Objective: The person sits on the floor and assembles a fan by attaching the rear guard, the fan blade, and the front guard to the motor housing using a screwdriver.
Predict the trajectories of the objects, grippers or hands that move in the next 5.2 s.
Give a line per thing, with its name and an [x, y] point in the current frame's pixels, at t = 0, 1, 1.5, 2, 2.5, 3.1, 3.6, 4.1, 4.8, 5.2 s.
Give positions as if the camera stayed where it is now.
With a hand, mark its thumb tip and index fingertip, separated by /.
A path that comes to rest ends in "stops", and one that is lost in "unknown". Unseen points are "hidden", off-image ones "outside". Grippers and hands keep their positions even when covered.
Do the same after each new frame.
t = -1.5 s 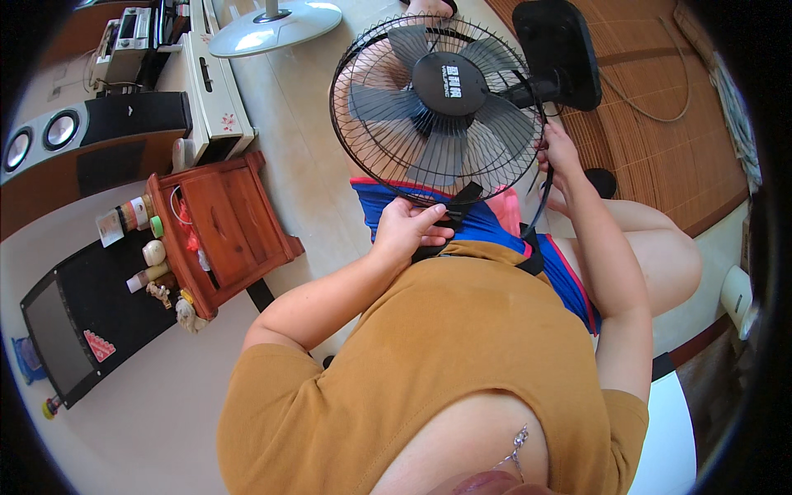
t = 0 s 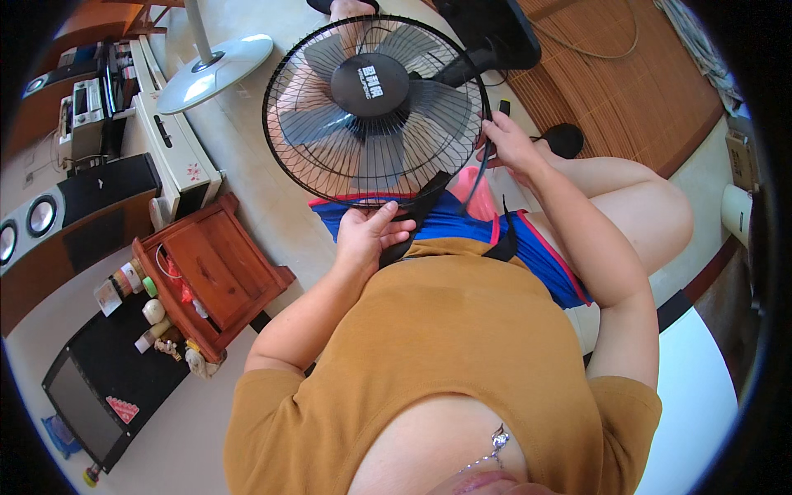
black table fan with wire guard: [374, 93] [371, 91] [372, 90] [375, 86] [381, 85] [371, 88] [369, 89] [366, 88] [363, 96] [359, 108]
left hand: [393, 202]/[397, 201] [394, 194]/[405, 201] [400, 194]/[411, 199] [406, 193]/[413, 198] [416, 196]/[422, 195] [409, 192]/[417, 198] [405, 194]/[419, 197] [400, 199]/[415, 199] [395, 202]/[413, 205] [390, 214]/[412, 217]
right hand: [481, 121]/[476, 125] [454, 164]/[458, 168] [453, 169]/[455, 172] [449, 172]/[453, 172] [445, 185]/[454, 182] [435, 182]/[444, 183] [430, 184]/[436, 187] [427, 186]/[433, 183] [508, 171]/[515, 159] [608, 71]/[606, 72]

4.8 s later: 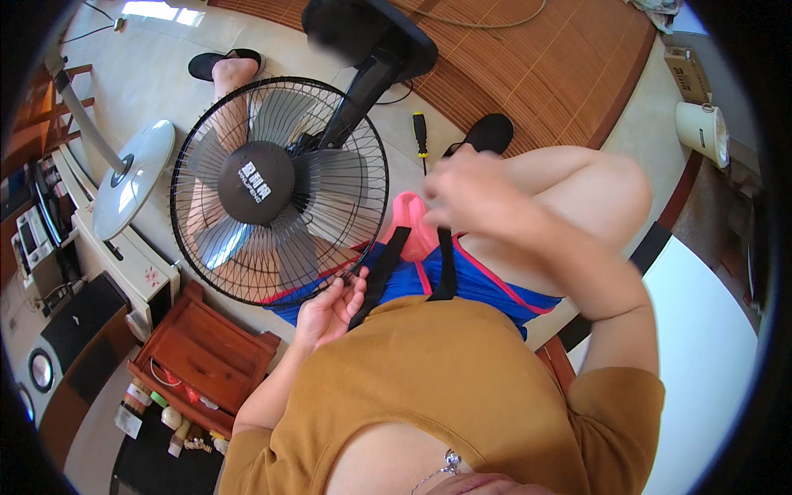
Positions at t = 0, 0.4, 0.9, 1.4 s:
small screw: hidden hidden [493, 40] [380, 255]
left hand: [334, 278]/[351, 274] [334, 290]/[355, 282] [332, 287]/[352, 277] [343, 264]/[359, 259]
right hand: [432, 216]/[437, 197] [521, 39]/[520, 40] [495, 41]/[495, 41] [393, 249]/[392, 242]

